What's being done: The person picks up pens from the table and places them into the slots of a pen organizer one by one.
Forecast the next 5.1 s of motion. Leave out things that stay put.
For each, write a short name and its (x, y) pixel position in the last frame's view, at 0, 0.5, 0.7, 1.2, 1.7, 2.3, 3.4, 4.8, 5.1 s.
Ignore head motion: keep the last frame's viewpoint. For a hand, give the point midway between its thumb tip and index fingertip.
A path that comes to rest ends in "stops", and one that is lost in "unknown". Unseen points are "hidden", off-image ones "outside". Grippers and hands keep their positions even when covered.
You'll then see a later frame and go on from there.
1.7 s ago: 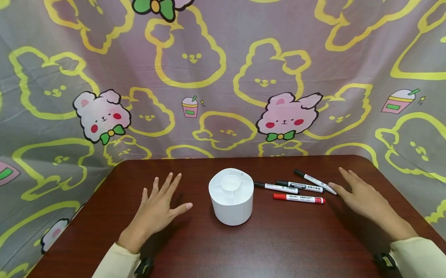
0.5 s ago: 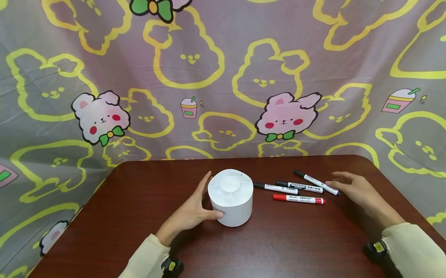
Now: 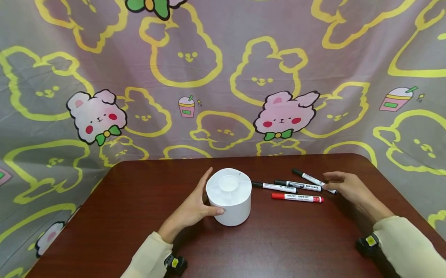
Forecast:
black-capped white marker: (314, 181) (313, 180) (314, 180) (314, 180) (314, 180) (314, 176) (319, 166) (294, 162) (287, 162)
right hand: (323, 182) (322, 187) (322, 188) (323, 188) (324, 187) (325, 178) (329, 163) (306, 148) (299, 146)

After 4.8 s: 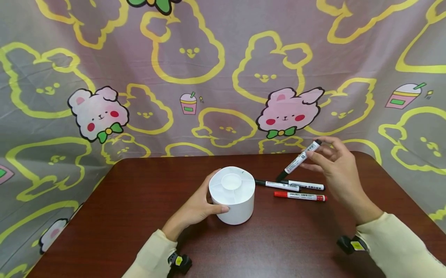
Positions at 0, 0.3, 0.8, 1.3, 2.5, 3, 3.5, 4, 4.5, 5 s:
black-capped white marker: (298, 161) (290, 161) (274, 164) (260, 172) (251, 185) (248, 189) (248, 191) (247, 196) stops
right hand: (310, 146) (303, 145) (286, 146) (270, 155) (256, 169) (254, 175) (253, 177) (277, 172) (306, 173) (313, 178)

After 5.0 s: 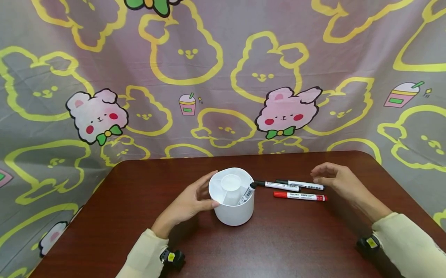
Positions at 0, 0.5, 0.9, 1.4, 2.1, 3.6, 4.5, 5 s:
black-capped white marker: (300, 184) (300, 184) (300, 184) (298, 184) (298, 179) (307, 166) (290, 164) (280, 163)
right hand: (312, 177) (310, 181) (307, 185) (305, 188) (306, 181) (314, 158) (302, 149) (293, 148)

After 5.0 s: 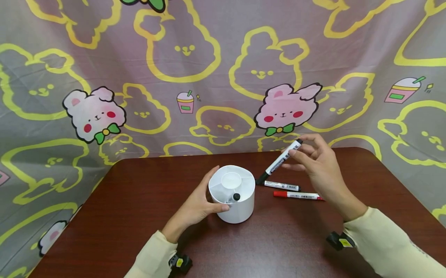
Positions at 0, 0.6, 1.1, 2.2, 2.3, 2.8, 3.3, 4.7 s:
black-capped white marker: (279, 161) (266, 166) (256, 173) (248, 186) (248, 187) (247, 190) (243, 193) (243, 193)
right hand: (293, 146) (277, 149) (265, 156) (254, 175) (254, 176) (253, 181) (259, 180) (314, 192)

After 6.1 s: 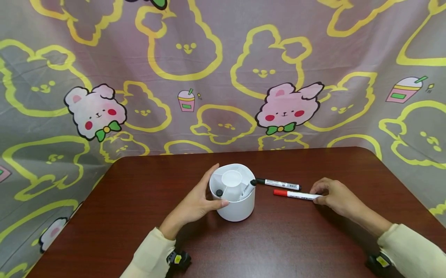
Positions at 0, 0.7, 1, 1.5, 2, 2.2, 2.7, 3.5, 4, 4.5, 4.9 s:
red-capped white marker: (300, 195) (301, 192) (300, 190) (301, 188) (302, 186) (300, 184) (301, 178) (292, 169) (280, 164) (265, 170) (257, 177)
right hand: (313, 200) (309, 195) (308, 192) (309, 185) (310, 179) (308, 176) (310, 164) (304, 154) (293, 150) (278, 154) (267, 163)

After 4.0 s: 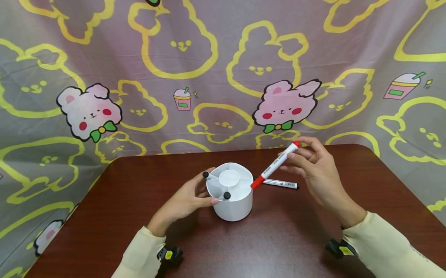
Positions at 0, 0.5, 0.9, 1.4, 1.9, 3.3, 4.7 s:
red-capped white marker: (276, 164) (262, 170) (254, 178) (248, 186) (245, 189) (238, 195) (238, 195)
right hand: (290, 149) (275, 153) (264, 162) (256, 172) (249, 180) (271, 174) (284, 178)

